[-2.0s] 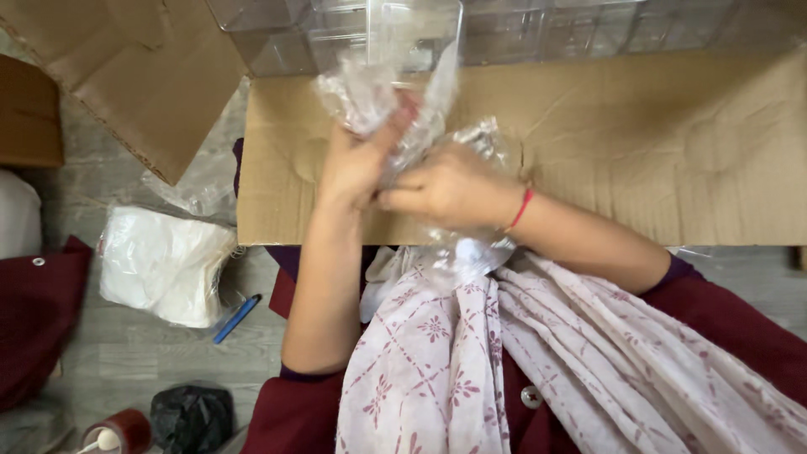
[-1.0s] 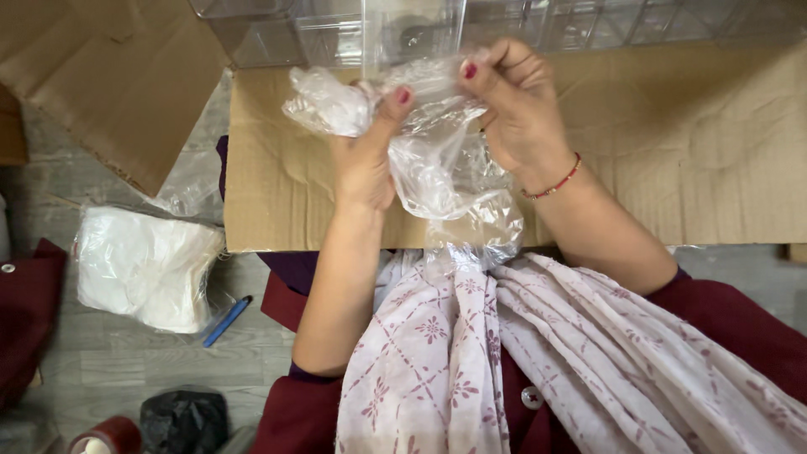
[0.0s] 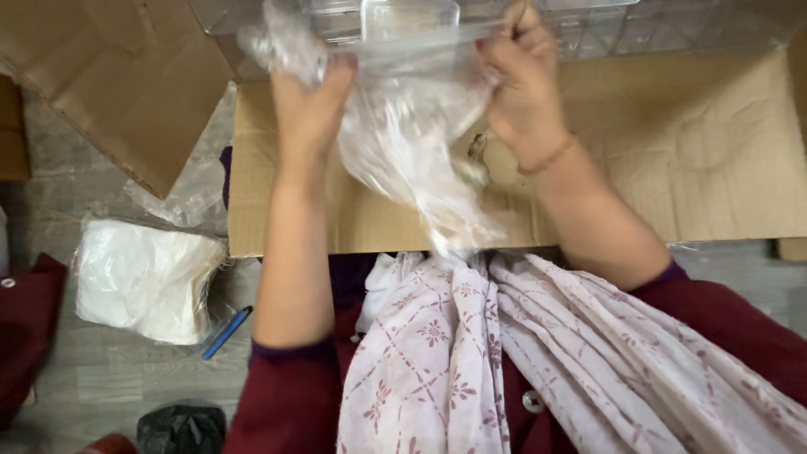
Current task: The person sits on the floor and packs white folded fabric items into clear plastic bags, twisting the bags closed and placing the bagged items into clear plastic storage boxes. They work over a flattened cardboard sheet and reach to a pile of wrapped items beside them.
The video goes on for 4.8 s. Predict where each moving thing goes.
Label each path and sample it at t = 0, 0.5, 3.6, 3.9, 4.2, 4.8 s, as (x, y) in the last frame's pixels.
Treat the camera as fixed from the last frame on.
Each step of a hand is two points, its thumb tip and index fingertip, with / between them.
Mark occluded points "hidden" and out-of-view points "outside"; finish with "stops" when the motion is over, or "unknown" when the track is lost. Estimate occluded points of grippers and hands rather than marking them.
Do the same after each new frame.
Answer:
crumpled bunch of clear plastic bags: (285, 44) (322, 77) (362, 105) (360, 108) (341, 118) (368, 112)
clear plastic bag: (414, 132) (435, 147) hidden hidden hidden hidden
small clear plastic box: (410, 32) (430, 86) hidden hidden hidden hidden
small clear plastic box: hidden hidden outside (441, 63) (451, 51) (478, 66)
left hand: (347, 66)/(334, 54) (361, 75)/(378, 60) (383, 56)/(393, 35) (424, 89)/(410, 51) (392, 91)/(363, 50) (390, 97)/(389, 61)
right hand: (486, 34)/(502, 45) (493, 44)/(480, 23) (456, 27)/outside (434, 100)/outside (460, 61)/outside (425, 126)/(432, 115)

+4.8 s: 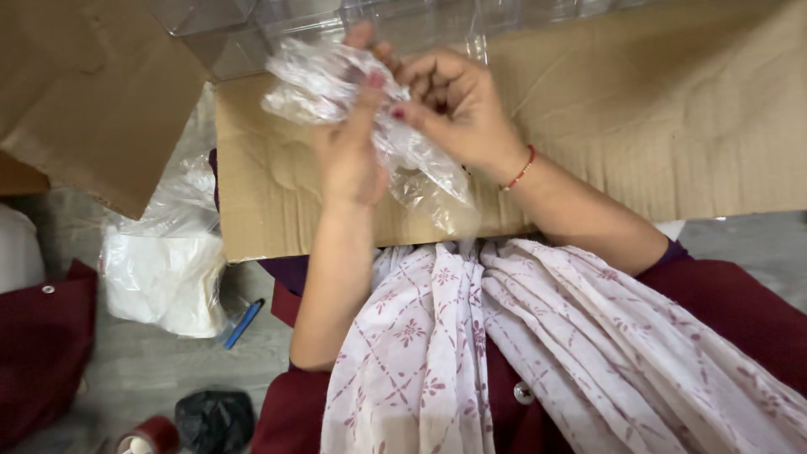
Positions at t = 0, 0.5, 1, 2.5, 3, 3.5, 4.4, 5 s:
crumpled bunch of clear plastic bags: (340, 98) (368, 128) (374, 128) (255, 173) (315, 67) (347, 68) (325, 51) (362, 54)
small clear plastic box: hidden hidden hidden hidden (425, 18) (432, 59) (414, 59) (434, 87)
left hand: (359, 81)/(359, 38) (395, 103)/(372, 74) (412, 128)/(389, 122) (297, 160)/(256, 145) (386, 35)/(375, 20) (398, 48)/(404, 24) (392, 104)/(434, 43) (403, 116)/(417, 60)
right hand: (404, 108)/(410, 95) (458, 60)/(465, 64) (458, 80)/(465, 73) (442, 111)/(441, 17) (434, 75)/outside (445, 45)/outside (452, 66)/outside (551, 1)/outside

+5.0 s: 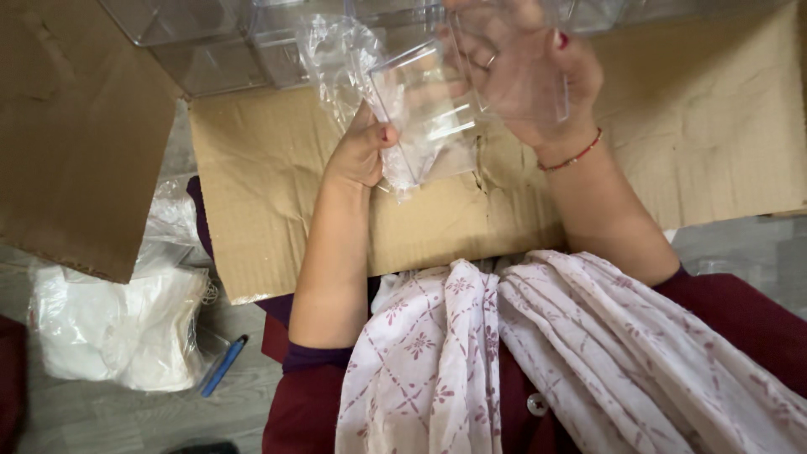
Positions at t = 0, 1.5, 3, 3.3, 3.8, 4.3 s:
crumpled bunch of clear plastic bags: (343, 73) (327, 84) (338, 106) (368, 70) (319, 10) (338, 65)
clear plastic bag: hidden hidden (452, 153) (467, 141) (453, 122) (448, 169)
small clear plastic box: (426, 111) (442, 103) (490, 108) (490, 108) (490, 108) (485, 151)
left hand: (390, 137)/(397, 78) (428, 139)/(420, 49) (429, 96)/(422, 72) (414, 85)/(429, 89) (382, 59)/(376, 56) (365, 89)/(379, 69)
right hand: (560, 42)/outside (477, 117)/(463, 19) (475, 114)/(469, 98) (549, 52)/(535, 77) (533, 32)/(547, 32) (504, 48)/(482, 32)

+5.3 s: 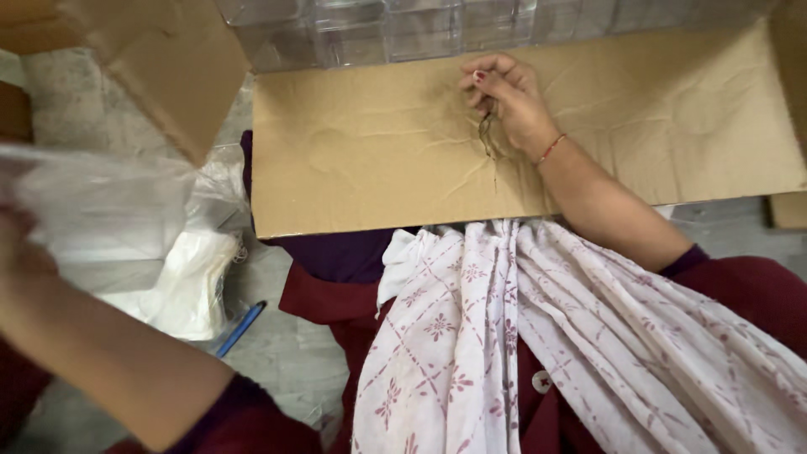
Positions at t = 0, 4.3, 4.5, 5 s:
clear plastic bag: hidden (401, 127) (391, 112) (416, 137)
small clear plastic box: hidden (483, 79) (450, 62) (467, 82)
clear square plastic lid: hidden (411, 50) (375, 41) (570, 38)
left hand: (27, 182)/(44, 176) (403, 93)/(428, 41) (345, 72)/(419, 7) (402, 89)/(469, 40)
right hand: (479, 77)/(470, 72) (490, 36)/outside (474, 113)/(491, 24) (641, 23)/outside

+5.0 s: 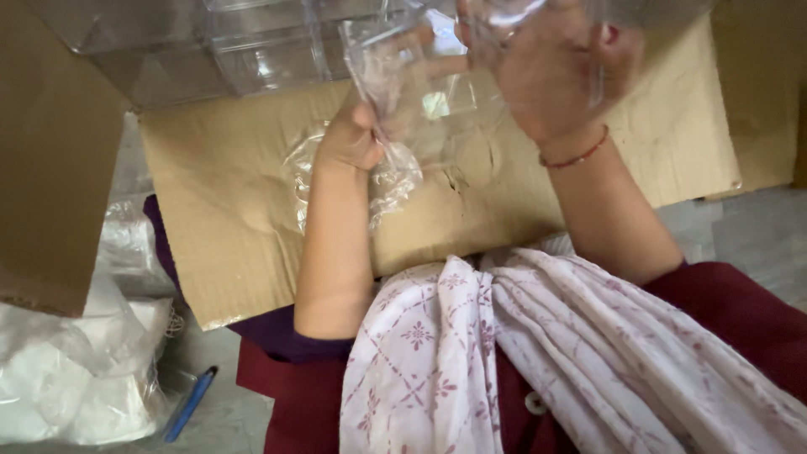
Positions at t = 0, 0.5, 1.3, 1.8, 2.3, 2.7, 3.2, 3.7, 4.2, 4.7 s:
clear plastic bag: (372, 164) (379, 162) (385, 162) (386, 163) (386, 157) (388, 149) (480, 121) (493, 146) (502, 156) (494, 164)
small clear plastic box: (422, 95) (434, 93) (464, 99) (462, 96) (479, 102) (498, 100) (531, 73) stops
clear square plastic lid: (542, 50) (507, 59) (403, 46) (402, 47) (413, 45) (399, 59) stops
left hand: (351, 116)/(417, 41) (396, 108)/(416, 52) (439, 127)/(438, 53) (443, 131)/(433, 47) (465, 137)/(444, 31) (368, 82)/(394, 38) (433, 67)/(446, 50) (463, 100)/(442, 81) (446, 82)/(454, 89) (409, 138)/(393, 140)
right hand: (617, 32)/(548, 2) (526, 82)/outside (507, 103)/outside (500, 108)/(470, 8) (490, 133)/(501, 4) (472, 150)/(484, 61) (529, 82)/(538, 60) (556, 80)/(552, 74) (608, 77)/(570, 110) (589, 124)/(593, 132)

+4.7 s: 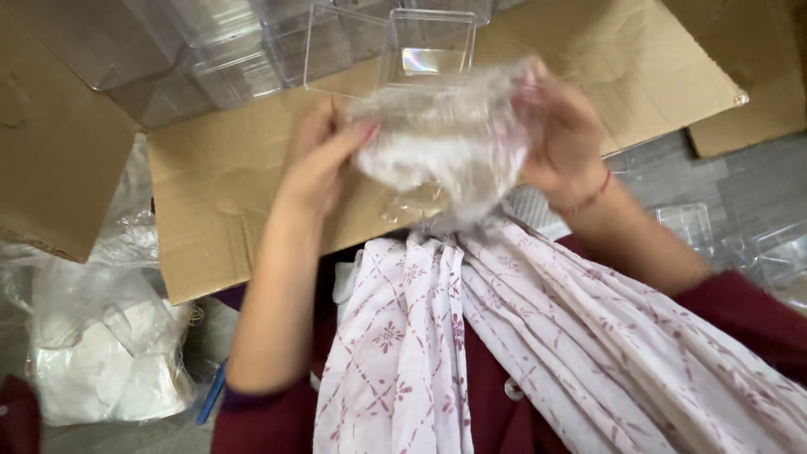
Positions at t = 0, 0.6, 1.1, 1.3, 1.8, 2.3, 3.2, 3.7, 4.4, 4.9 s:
plastic-wrapped stack of white sheets: (108, 363) (108, 363) (108, 363) (108, 363) (108, 363) (108, 363) (108, 363) (108, 363) (16, 389) (18, 381)
clear plastic bag: (444, 141) (455, 126) (443, 139) (442, 162) (511, 99) (229, 222) hidden hidden hidden hidden
small clear plastic box: (429, 50) (448, 81) (436, 122) (436, 145) (467, 126) (227, 237) hidden hidden hidden hidden
left hand: (363, 127)/(349, 131) (393, 92)/(395, 69) (375, 100)/(392, 95) (384, 114)/(400, 113) (441, 118)/(443, 93) (210, 284)/(145, 236) (30, 244)/outside unknown
right hand: (528, 90)/(533, 97) (504, 71)/(493, 69) (485, 96)/(467, 86) (493, 111)/(476, 102) (467, 120)/(443, 109) (329, 215)/(297, 161) (346, 202)/(328, 181) (340, 195)/(326, 177) (317, 197)/(302, 182) (309, 215)/(285, 186)

